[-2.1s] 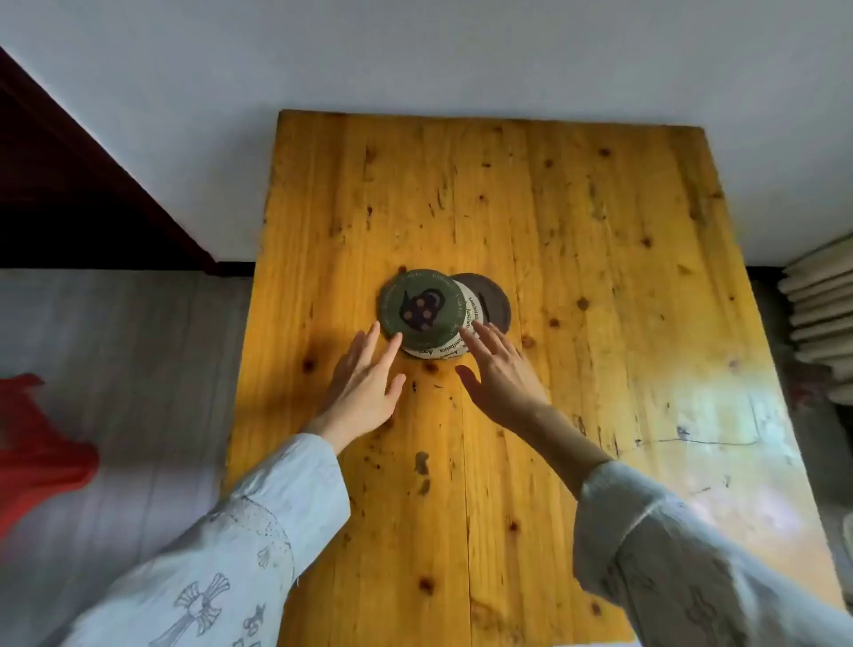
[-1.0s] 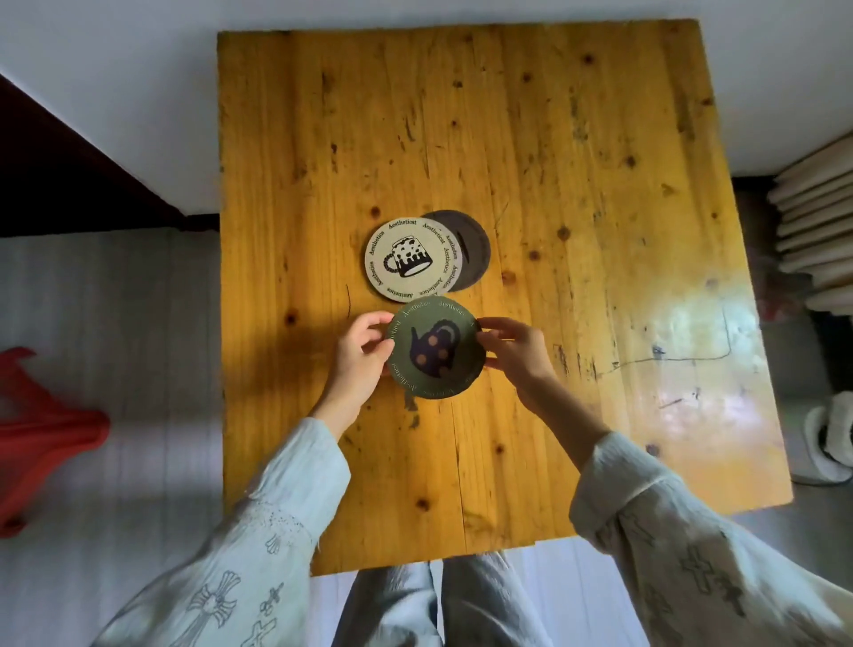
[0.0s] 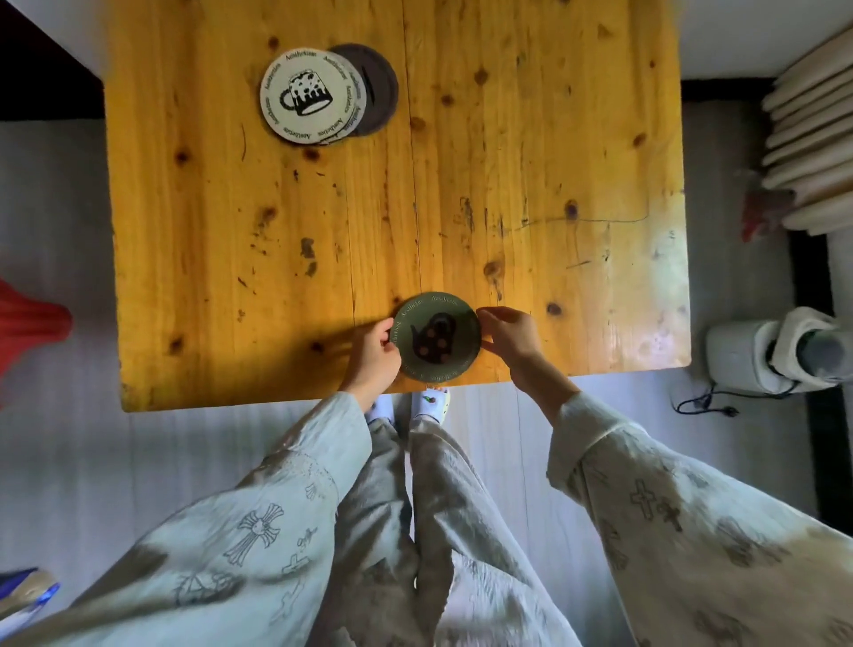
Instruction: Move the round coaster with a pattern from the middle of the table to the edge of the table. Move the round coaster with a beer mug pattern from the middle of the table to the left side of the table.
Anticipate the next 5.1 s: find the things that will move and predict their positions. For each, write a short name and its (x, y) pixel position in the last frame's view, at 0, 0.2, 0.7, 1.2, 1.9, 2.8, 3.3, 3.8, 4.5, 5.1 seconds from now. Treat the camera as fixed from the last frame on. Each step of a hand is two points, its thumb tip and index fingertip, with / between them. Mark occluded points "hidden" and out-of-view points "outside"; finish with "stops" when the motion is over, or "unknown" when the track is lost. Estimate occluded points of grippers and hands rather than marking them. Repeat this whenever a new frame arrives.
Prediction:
cream coaster with beer mug pattern: (308, 96) (308, 96) (308, 96) (308, 96) (308, 96) (308, 96) (309, 98) (280, 80) outside outside
left hand: (391, 345)/(395, 318) (386, 353)/(387, 321) (386, 361)/(387, 329) (387, 357)/(387, 327) (307, 297)/(318, 279) (154, 149)/(166, 118) (222, 209)/(214, 120) (209, 181)/(213, 132) outside outside
right hand: (481, 319)/(480, 331) (477, 313)/(467, 313) (476, 327)/(467, 324) (474, 327)/(469, 322) (450, 254)/(446, 244) (300, 120)/(311, 129) (285, 111)/(366, 110) (316, 83)/(322, 70) outside outside

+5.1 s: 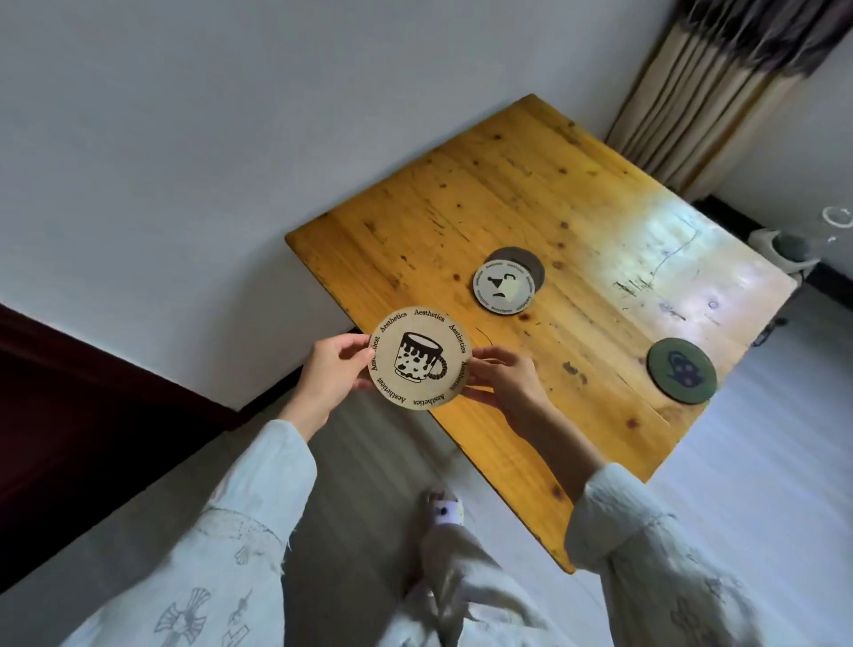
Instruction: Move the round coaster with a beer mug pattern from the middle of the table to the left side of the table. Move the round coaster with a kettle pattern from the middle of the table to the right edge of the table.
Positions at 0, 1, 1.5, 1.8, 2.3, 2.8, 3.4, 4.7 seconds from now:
cream coaster with beer mug pattern: (418, 358) (418, 316) (404, 328) stops
left hand: (369, 350)/(377, 336) (385, 294)/(397, 291) (370, 307)/(384, 306) (372, 307)/(386, 306) (388, 335)/(387, 307) (392, 346)/(404, 315) (481, 321)/(485, 308) (582, 319)/(569, 309)
right hand: (468, 364)/(465, 360) (450, 329)/(448, 330) (435, 337)/(435, 342) (432, 339)/(434, 344) (428, 341)/(438, 340) (452, 365)/(459, 338) (589, 342)/(588, 336) (670, 273)/(651, 270)

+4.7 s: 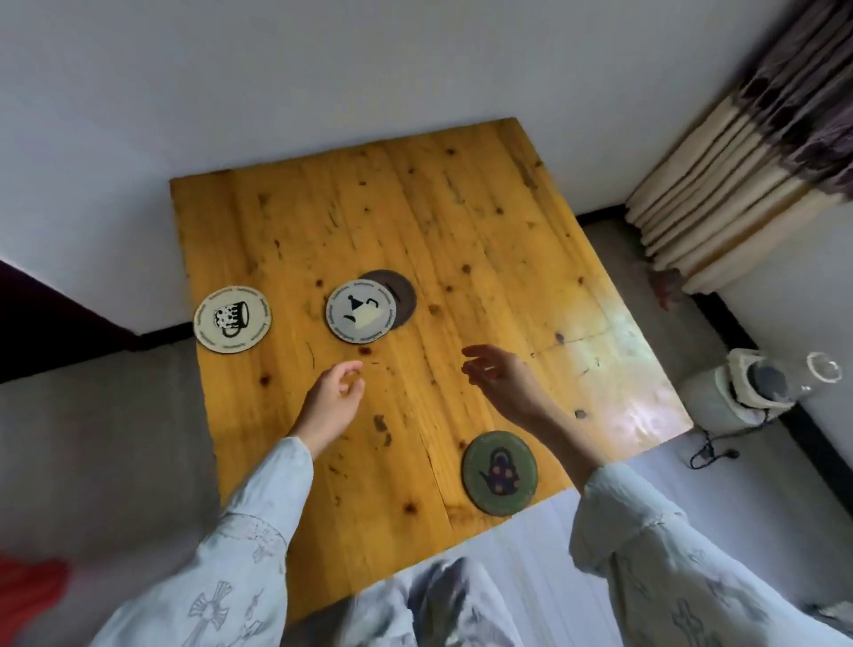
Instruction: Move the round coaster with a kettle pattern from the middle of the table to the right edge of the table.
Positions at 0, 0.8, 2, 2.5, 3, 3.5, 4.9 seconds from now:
gray coaster with kettle pattern: (361, 311) (361, 310) (580, 367) (847, 352) (822, 240) (744, 186) (566, 257)
left hand: (362, 378)/(365, 361) (350, 329)/(318, 310) (547, 356)/(555, 332) (827, 341)/(839, 319) (801, 233)/(809, 213) (743, 185)/(728, 171) (575, 275)/(567, 266)
right hand: (466, 364)/(460, 352) (386, 287)/(385, 297) (622, 356)/(632, 356) outside outside (769, 161)/(777, 153) (559, 226)/(559, 237)

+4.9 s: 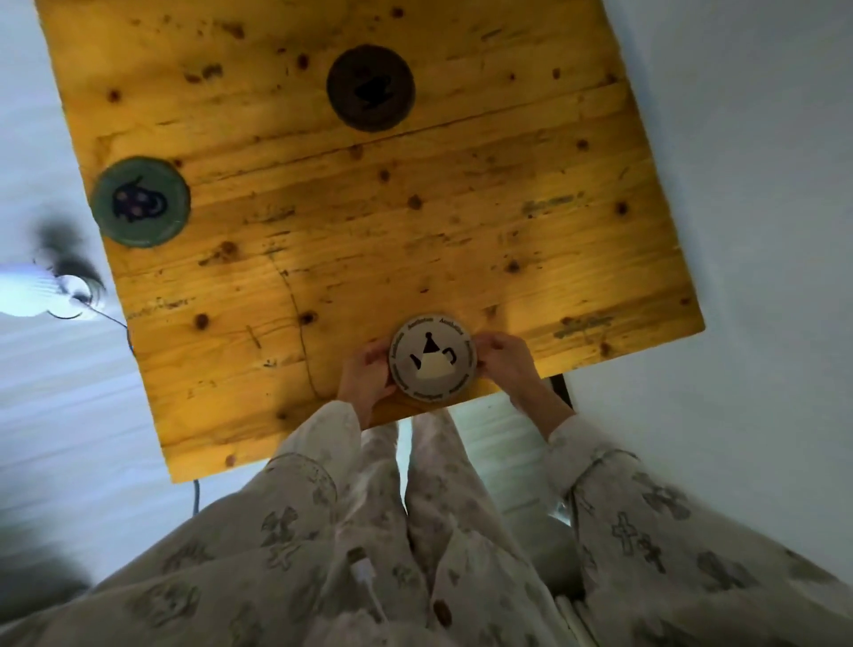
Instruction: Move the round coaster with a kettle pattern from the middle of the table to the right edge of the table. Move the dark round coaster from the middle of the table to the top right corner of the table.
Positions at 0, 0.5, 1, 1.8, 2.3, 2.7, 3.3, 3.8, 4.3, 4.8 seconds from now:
dark brown coaster with coffee cup pattern: (371, 88) (371, 88) (371, 88) (371, 88) (368, 92) (382, 93) (524, 153) (574, 126) (583, 118) (593, 103)
left hand: (388, 351)/(405, 342) (389, 365)/(405, 346) (388, 368)/(395, 349) (350, 206)/(325, 134) (347, 215)/(319, 128) (344, 214)/(320, 130) (499, 132)/(500, 121) (553, 118)/(533, 108) (579, 154)/(585, 111) (601, 139)/(595, 93)
right hand: (476, 347)/(463, 350) (473, 343)/(463, 336) (474, 339)/(462, 334) (429, 127)/(424, 124) (364, 108)/(402, 52) (419, 81)/(413, 78) (597, 122)/(588, 110) (588, 247)/(610, 173) (587, 257)/(611, 172) (587, 257)/(610, 172)

